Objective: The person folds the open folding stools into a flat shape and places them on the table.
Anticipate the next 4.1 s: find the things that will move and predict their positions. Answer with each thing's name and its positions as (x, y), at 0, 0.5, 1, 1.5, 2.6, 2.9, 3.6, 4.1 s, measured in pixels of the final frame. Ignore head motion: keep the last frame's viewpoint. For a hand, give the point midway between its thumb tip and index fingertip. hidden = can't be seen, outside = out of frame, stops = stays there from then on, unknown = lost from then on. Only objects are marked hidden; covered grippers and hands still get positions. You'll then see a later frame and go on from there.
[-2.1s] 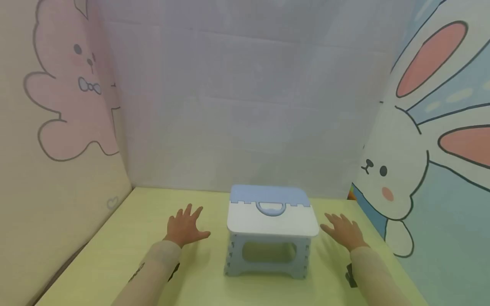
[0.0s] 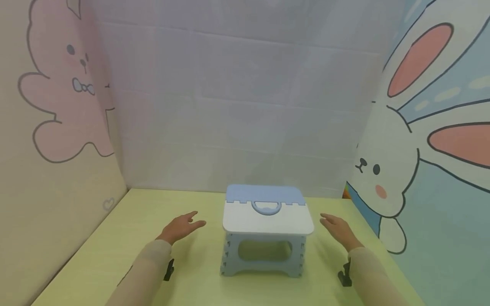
left hand: (200, 218) (201, 218) (201, 221) (205, 222) (208, 224) (211, 224) (215, 228) (218, 228)

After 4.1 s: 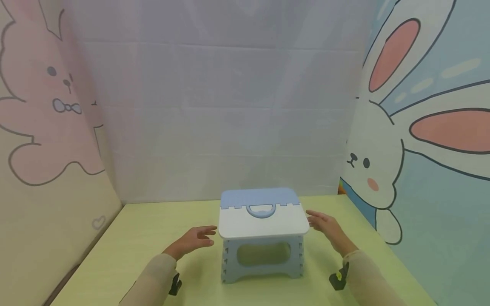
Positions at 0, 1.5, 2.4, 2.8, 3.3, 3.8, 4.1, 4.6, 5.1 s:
left hand: (216, 235) (222, 233) (227, 237) (227, 236) (228, 234) (230, 234) (231, 234) stops

